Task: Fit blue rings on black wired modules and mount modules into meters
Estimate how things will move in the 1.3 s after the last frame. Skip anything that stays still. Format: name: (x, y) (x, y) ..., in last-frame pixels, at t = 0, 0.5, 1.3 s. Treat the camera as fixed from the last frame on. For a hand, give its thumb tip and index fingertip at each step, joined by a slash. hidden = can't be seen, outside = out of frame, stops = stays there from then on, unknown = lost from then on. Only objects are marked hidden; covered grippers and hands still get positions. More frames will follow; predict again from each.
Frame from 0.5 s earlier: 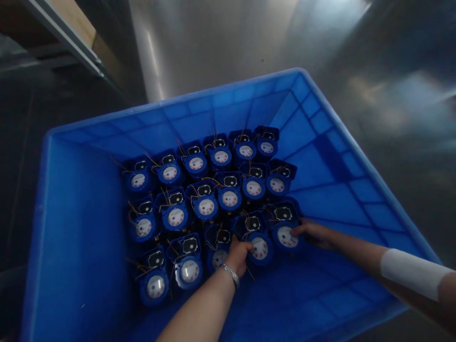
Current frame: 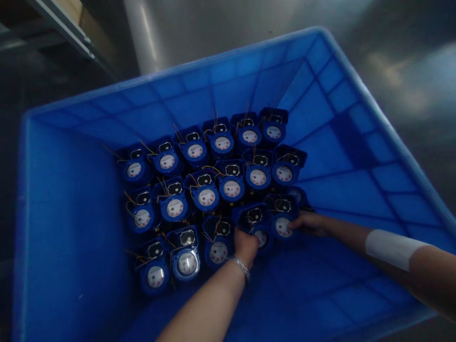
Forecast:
left hand: (259, 236)/(250, 219) (260, 240)/(250, 230) (247, 213)/(241, 208)

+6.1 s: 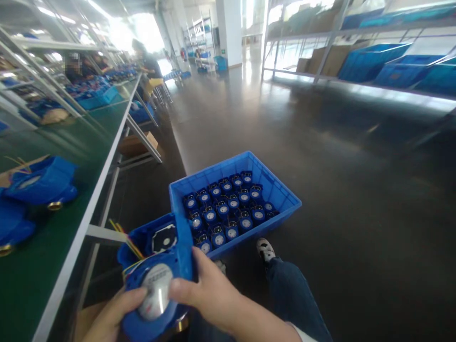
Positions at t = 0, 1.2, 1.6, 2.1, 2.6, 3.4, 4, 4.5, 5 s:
blue water meter: (157, 277) (272, 196) (271, 203) stops
blue water meter: (11, 226) (11, 226) (11, 226) (11, 226) (11, 226) (11, 226) outside (6, 220) (11, 217)
right hand: (170, 291)/(171, 254) (268, 202)/(267, 204) (257, 210)/(258, 211) unknown

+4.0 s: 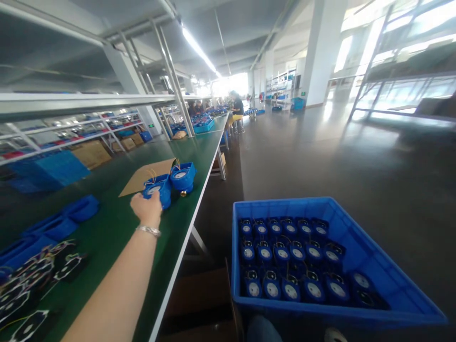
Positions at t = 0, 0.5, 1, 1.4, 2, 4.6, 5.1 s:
blue water meter: (159, 192) (160, 194) (162, 194) (162, 197) (182, 215) (243, 228) (243, 228)
blue water meter: (183, 177) (183, 177) (183, 176) (183, 184) (213, 205) (257, 227) (257, 227)
left hand: (160, 191)/(148, 190) (151, 189)/(153, 189) (150, 189)/(156, 192) (154, 194)/(158, 196) (175, 216)/(173, 209) outside unknown

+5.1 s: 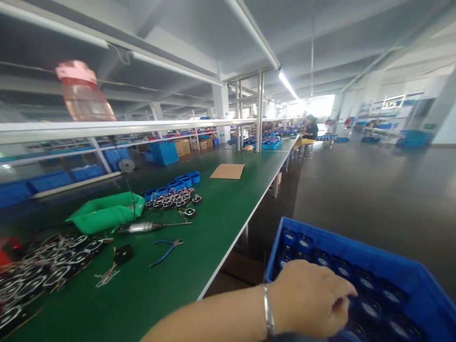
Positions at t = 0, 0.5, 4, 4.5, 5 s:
left hand: (343, 303)/(352, 296) outside/(116, 338) unknown

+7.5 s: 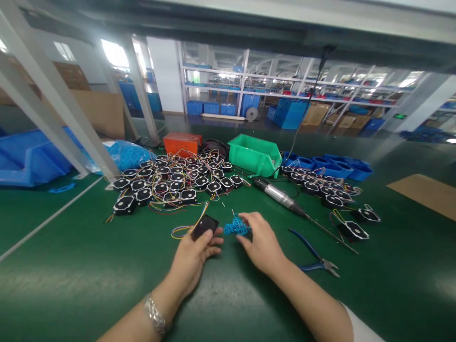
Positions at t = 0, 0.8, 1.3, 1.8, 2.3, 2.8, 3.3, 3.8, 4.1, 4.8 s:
bunch of small blue rings: (236, 228) (236, 228) (236, 228) (236, 228) (242, 229) (249, 229) (247, 232) (256, 220) (257, 220) (261, 221)
black wired module: (205, 228) (218, 235) (224, 240) (217, 236) (211, 231) (210, 230) (211, 231) (212, 231) (214, 231) (216, 237)
left hand: (215, 232)/(214, 226) (214, 229)/(220, 230) (221, 235)/(231, 234) (218, 232)/(220, 232) (218, 230)/(217, 227) (217, 230)/(215, 228) (217, 230)/(215, 228) (218, 229)/(217, 229) (214, 225)/(217, 229) (204, 219)/(218, 224)
right hand: (239, 237)/(237, 220) (245, 230)/(241, 226) (230, 244)/(229, 247) (253, 217)/(249, 213) (227, 239)/(221, 225) (253, 220)/(249, 214) (242, 239)/(245, 229) (256, 225)/(255, 217) (244, 234)/(238, 223) (239, 232)/(238, 235)

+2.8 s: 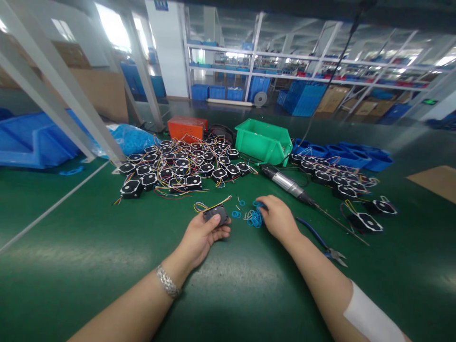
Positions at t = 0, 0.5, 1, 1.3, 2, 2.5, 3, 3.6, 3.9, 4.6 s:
bunch of small blue rings: (255, 217) (254, 219) (263, 208) (265, 208) (269, 208) stops
black wired module: (216, 216) (217, 216) (218, 217) (220, 217) (222, 222) (227, 226) stops
left hand: (223, 215)/(221, 213) (223, 216)/(221, 214) (224, 215)/(223, 215) (220, 211)/(223, 215) (210, 204)/(224, 210) (233, 231)/(227, 212) (231, 229)/(223, 211) (228, 230)/(227, 207) (230, 234)/(229, 209) (228, 230)/(226, 206)
right hand: (260, 207)/(255, 202) (248, 225)/(251, 216) (263, 212)/(261, 205) (250, 221)/(244, 210) (245, 219)/(244, 221) (258, 224)/(250, 225) (236, 226)/(238, 223) (245, 215)/(243, 214) (242, 217)/(241, 216) (270, 230)/(272, 228)

